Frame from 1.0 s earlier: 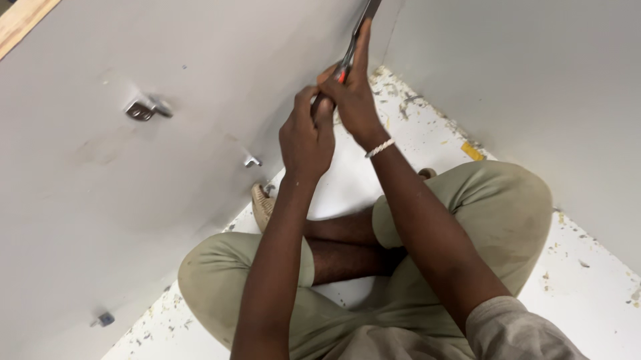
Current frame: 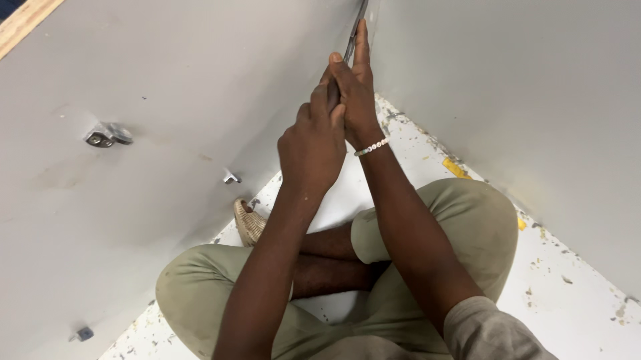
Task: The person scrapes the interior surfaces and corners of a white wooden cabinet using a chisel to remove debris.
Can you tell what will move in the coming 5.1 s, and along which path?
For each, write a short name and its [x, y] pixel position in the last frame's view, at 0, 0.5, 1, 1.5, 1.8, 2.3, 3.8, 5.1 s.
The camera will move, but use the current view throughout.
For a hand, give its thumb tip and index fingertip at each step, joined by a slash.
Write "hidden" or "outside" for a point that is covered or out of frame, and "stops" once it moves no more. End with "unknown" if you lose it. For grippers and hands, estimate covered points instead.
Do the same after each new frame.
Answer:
chisel with black and red handle: [349, 53] [340, 18] outside [322, 12] [309, 17] outside [378, 22] [578, 83]
left hand: [342, 104]/[322, 77] [328, 86]/[304, 55] [351, 52]/[326, 15] [311, 85]/[292, 58] [303, 87]/[283, 58] [328, 70]/[310, 42] [345, 65]/[367, 88] [516, 131]/[518, 150]
right hand: [334, 56]/[362, 21] [317, 20]/outside outside [300, 13]/outside [289, 25]/outside [317, 7]/outside [364, 28]/outside [545, 68]/outside

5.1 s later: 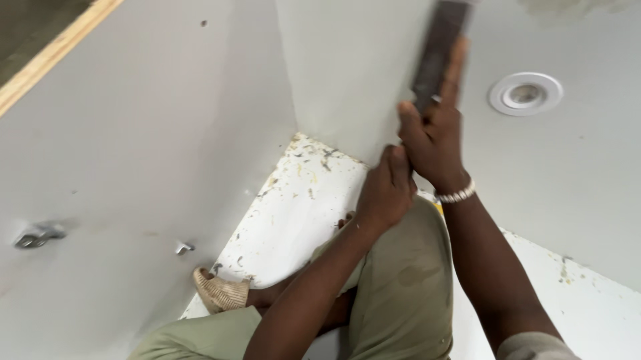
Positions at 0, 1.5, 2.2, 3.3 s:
chisel with black and red handle: [426, 102] [611, 128] outside outside
left hand: [397, 145]/[410, 158] [555, 155]/[510, 144] outside outside
right hand: [402, 96]/[461, 48] [607, 109]/outside outside outside

